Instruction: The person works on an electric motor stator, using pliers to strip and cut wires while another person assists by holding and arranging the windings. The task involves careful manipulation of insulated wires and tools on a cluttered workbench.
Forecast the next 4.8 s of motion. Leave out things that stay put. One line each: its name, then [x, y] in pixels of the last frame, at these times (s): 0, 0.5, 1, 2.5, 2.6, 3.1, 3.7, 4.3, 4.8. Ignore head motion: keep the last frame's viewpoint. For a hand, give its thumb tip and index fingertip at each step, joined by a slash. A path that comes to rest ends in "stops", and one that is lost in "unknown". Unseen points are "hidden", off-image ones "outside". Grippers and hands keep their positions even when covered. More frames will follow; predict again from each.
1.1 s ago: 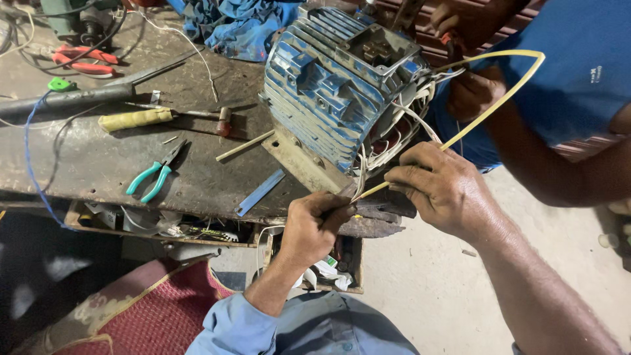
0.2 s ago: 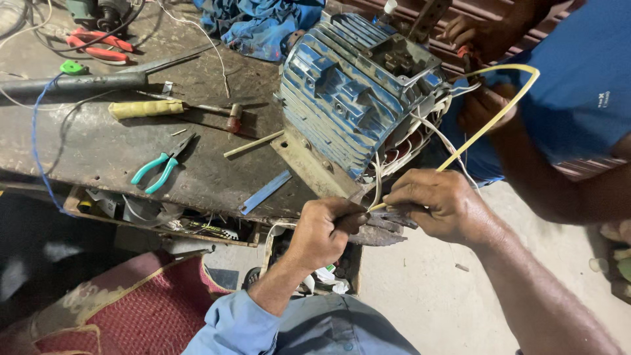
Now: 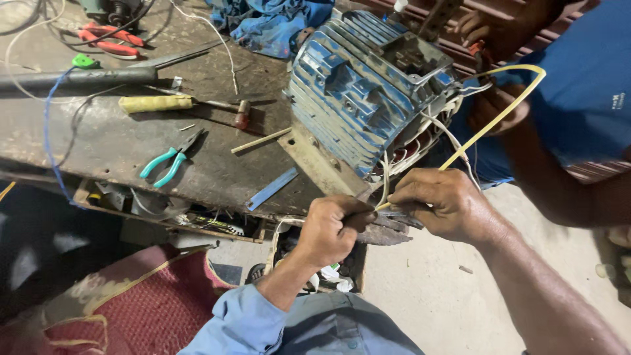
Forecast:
long yellow insulation sleeve: [498, 118] [481, 136] [506, 98] stops
wooden drawer of insulation scraps: [173, 212] [173, 212] [173, 212] [178, 245] [177, 249] [174, 239] stops
wooden drawer with tools and white tape: [325, 271] [325, 271] [325, 271] [332, 266] [333, 264] [319, 278] [302, 279] [315, 260] [315, 260]
left hand: [361, 218]/[371, 211] [379, 216]/[384, 205] [332, 241]/[332, 223] [241, 299]/[238, 288] [245, 294]/[241, 288] [278, 326]/[272, 310] [287, 350]/[288, 323] [230, 207]/[219, 205] [233, 208]/[226, 207]
right hand: [415, 214]/[394, 199] [409, 204]/[401, 186] [417, 214]/[416, 191] [352, 298]/[348, 280] [353, 296]/[350, 283] [335, 340]/[335, 335] outside [361, 293]/[354, 286] [468, 109]/[461, 105]

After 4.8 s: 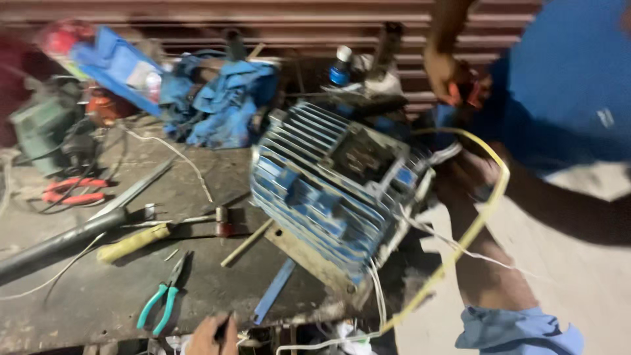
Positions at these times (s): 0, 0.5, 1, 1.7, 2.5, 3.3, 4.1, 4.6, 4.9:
long yellow insulation sleeve: [498, 192] [498, 192] [498, 192] [236, 278] outside outside [243, 324] [259, 315] [259, 328]
large black scissors: hidden hidden hidden outside outside [392, 308] [403, 324] [398, 330] [400, 341]
left hand: [229, 314]/[222, 314] outside/[239, 353] outside [340, 329]/[344, 312] [336, 340]/[337, 319] [390, 248]/[385, 233] [382, 237]/[396, 231] [395, 252]/[419, 247] [392, 252]/[410, 244]
right hand: [450, 140]/[442, 137] [453, 121]/[449, 120] [444, 130]/[443, 127] outside outside [389, 346]/[408, 329] outside/[406, 352] outside outside

